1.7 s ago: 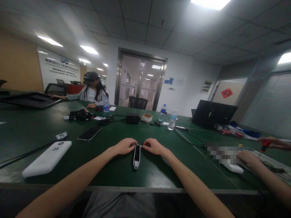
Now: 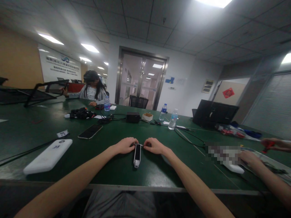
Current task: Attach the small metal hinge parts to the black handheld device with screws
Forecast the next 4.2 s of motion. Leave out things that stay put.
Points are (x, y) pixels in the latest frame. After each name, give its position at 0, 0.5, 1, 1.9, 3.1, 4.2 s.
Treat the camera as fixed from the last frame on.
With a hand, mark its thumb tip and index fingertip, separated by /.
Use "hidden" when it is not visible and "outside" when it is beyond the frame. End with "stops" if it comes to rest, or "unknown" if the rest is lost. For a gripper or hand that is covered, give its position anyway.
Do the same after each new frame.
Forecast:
small metal hinge part: hidden hidden hidden (151, 142) (144, 143) (142, 145)
right hand: (145, 147)/(145, 148) (148, 148)/(145, 147) (149, 146)/(146, 146) (154, 141)/(153, 141) (147, 144)/(145, 143) (144, 147)/(143, 146)

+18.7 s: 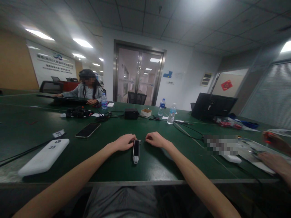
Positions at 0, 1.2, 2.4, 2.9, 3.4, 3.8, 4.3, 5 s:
right hand: (147, 141)/(146, 141) (147, 143)/(146, 142) (153, 136)/(152, 135) (151, 137)/(150, 137) (153, 137)/(151, 138) (153, 135)/(153, 136) (151, 138)/(150, 139) (144, 137)/(143, 138)

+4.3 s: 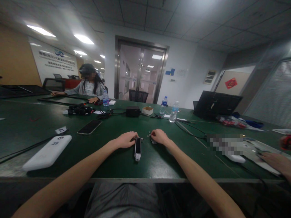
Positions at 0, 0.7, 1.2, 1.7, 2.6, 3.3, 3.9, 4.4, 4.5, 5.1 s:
small metal screw: (150, 135) (144, 134) (143, 136) (144, 138) (148, 136) (145, 138) (147, 135) (140, 136) stops
right hand: (153, 136)/(152, 137) (146, 135)/(145, 136) (145, 138)/(144, 138) (146, 141)/(144, 140) (151, 135)/(149, 135) (146, 139)/(145, 138) (147, 137)/(148, 137) (141, 138)/(142, 138) stops

